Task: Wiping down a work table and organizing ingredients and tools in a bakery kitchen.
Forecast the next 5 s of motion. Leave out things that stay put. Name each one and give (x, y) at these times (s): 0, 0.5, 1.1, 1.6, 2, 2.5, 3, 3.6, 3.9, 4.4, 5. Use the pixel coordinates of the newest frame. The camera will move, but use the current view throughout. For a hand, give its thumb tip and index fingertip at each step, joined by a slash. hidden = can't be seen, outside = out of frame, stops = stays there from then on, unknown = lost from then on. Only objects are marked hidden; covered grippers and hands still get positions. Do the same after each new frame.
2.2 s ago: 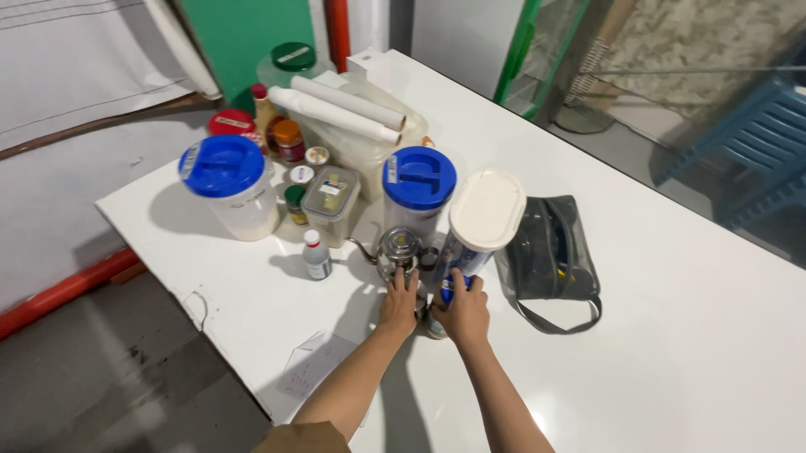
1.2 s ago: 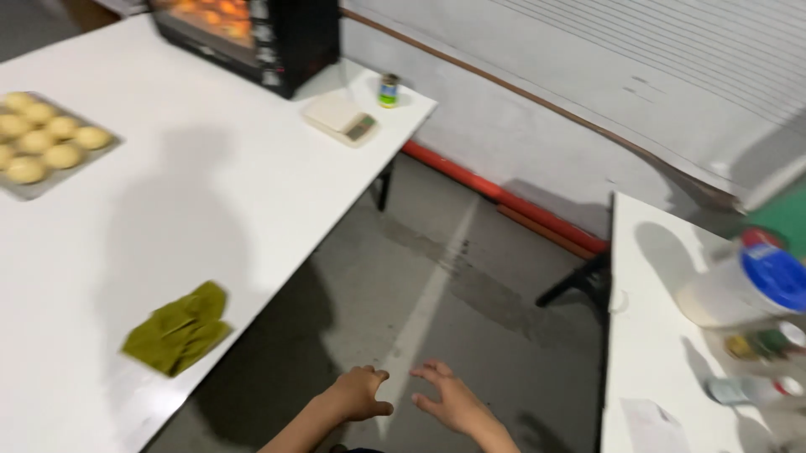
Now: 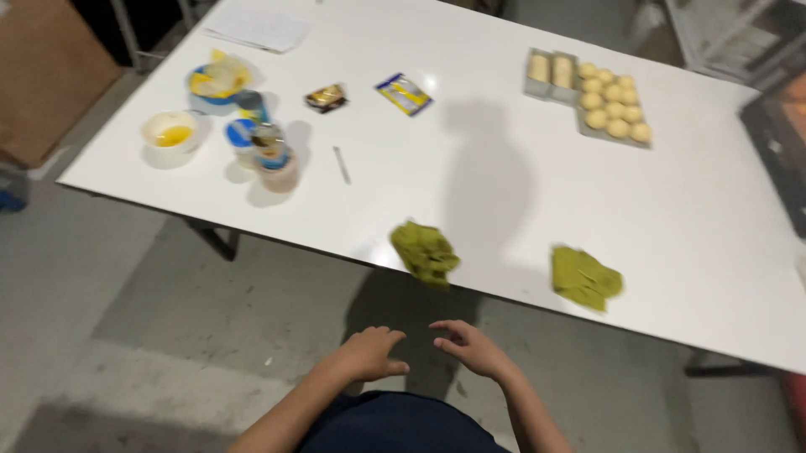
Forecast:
small clear jar with blue lid: (243, 140) (243, 140) (243, 140) (234, 140) (233, 143) (225, 175) (238, 193) (236, 195) (238, 189) (273, 203) (294, 218)
sealed blue and yellow can: (253, 108) (253, 108) (253, 108) (253, 108) (251, 110) (248, 124) (245, 126) (245, 126) (245, 126) (247, 128) (228, 129)
left hand: (404, 370)/(400, 332) (261, 291)/(257, 269) (224, 195)/(218, 189) (230, 167)/(222, 141) (243, 126)/(242, 96) (244, 134)/(251, 101) (244, 216)/(251, 184) (231, 214)/(254, 185) (224, 200)/(245, 184) (247, 143)/(253, 113) (256, 163)/(277, 119)
right hand: (436, 340)/(432, 325) (306, 265)/(306, 255) (211, 101)/(205, 82) (242, 150)/(232, 124) (228, 157)/(226, 140) (224, 184)/(224, 170) (230, 203)/(246, 178) (224, 209)/(245, 179) (226, 209)/(248, 172) (257, 211)/(299, 198) (279, 229)/(320, 214)

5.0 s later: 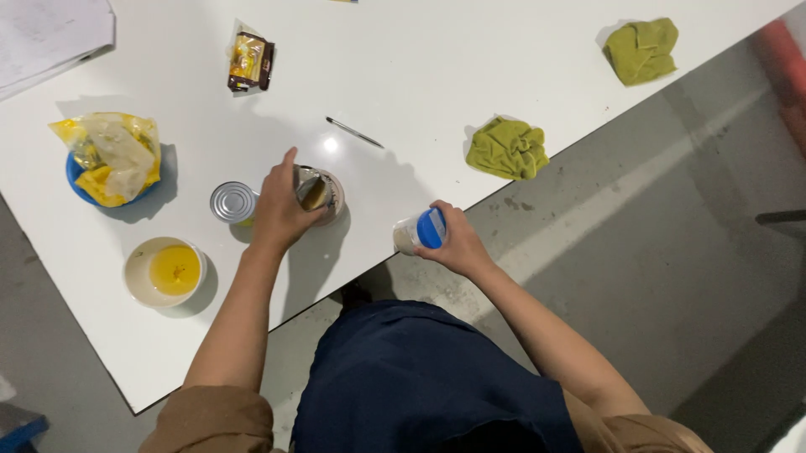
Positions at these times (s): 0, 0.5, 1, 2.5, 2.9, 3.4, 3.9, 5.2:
small clear jar with blue lid: (421, 232) (398, 211) (406, 206) stops
sealed blue and yellow can: (236, 205) (236, 205) (236, 205) (316, 197) (257, 217) (395, 194) (612, 308) outside
opened tin can: (312, 194) (255, 147) (259, 152) stops
round beige lidded container: (324, 201) (324, 201) (311, 199) (341, 209) (328, 237) (492, 306) (646, 350) outside
left hand: (325, 215)/(292, 150) (270, 157)/(229, 102) (234, 174)/(188, 117) (336, 213)/(307, 172) (251, 210)/(240, 184) (403, 188)/(389, 157) (619, 318)/(603, 282) outside
right hand: (417, 252)/(435, 206) (388, 227)/(395, 181) (323, 231)/(305, 169) (378, 228)/(380, 219) (349, 247)/(350, 229) (493, 292)/(479, 263) (601, 361)/(607, 317) outside

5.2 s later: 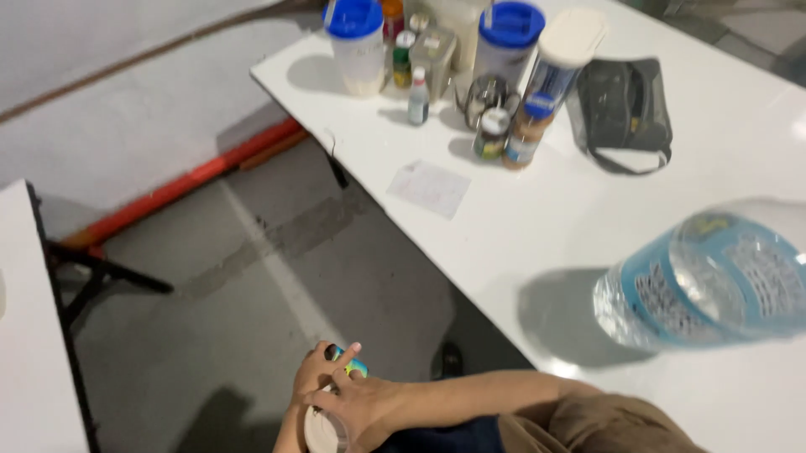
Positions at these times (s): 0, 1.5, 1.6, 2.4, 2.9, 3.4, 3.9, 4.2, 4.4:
sealed blue and yellow can: (346, 364) (497, 179) stops
left hand: (358, 357)/(337, 351) (349, 363)/(352, 349) (329, 422)/(327, 409) outside outside outside outside outside outside
right hand: outside/(311, 398) (396, 279)/(391, 276) (369, 325)/(365, 321) outside outside outside outside outside outside

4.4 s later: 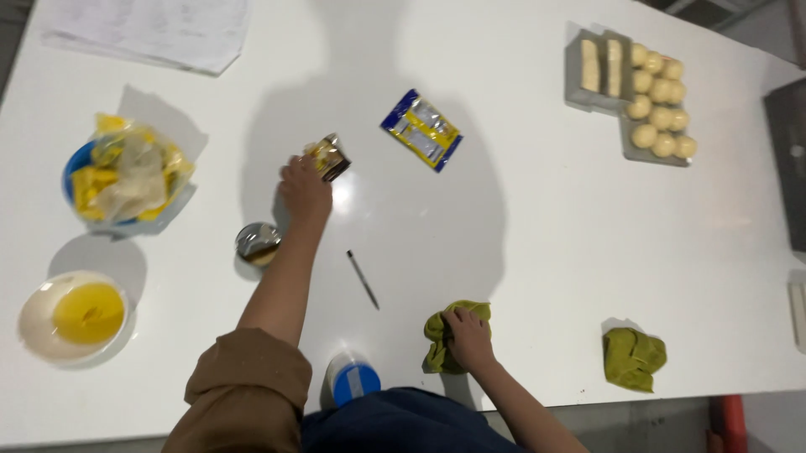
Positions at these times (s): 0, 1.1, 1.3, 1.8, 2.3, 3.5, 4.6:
small brown and gold packet: (327, 157) (354, 253) (360, 235) (488, 326) outside outside outside
flat yellow and blue packet: (422, 130) (418, 125) (458, 143) (548, 318) outside outside outside
left hand: (329, 185)/(308, 159) (352, 274)/(342, 250) (363, 256)/(352, 234) (475, 337)/(484, 305) outside outside outside
right hand: (451, 342)/(448, 312) (433, 158)/(445, 161) (476, 162)/(481, 164) (574, 314)/(570, 310) outside outside outside

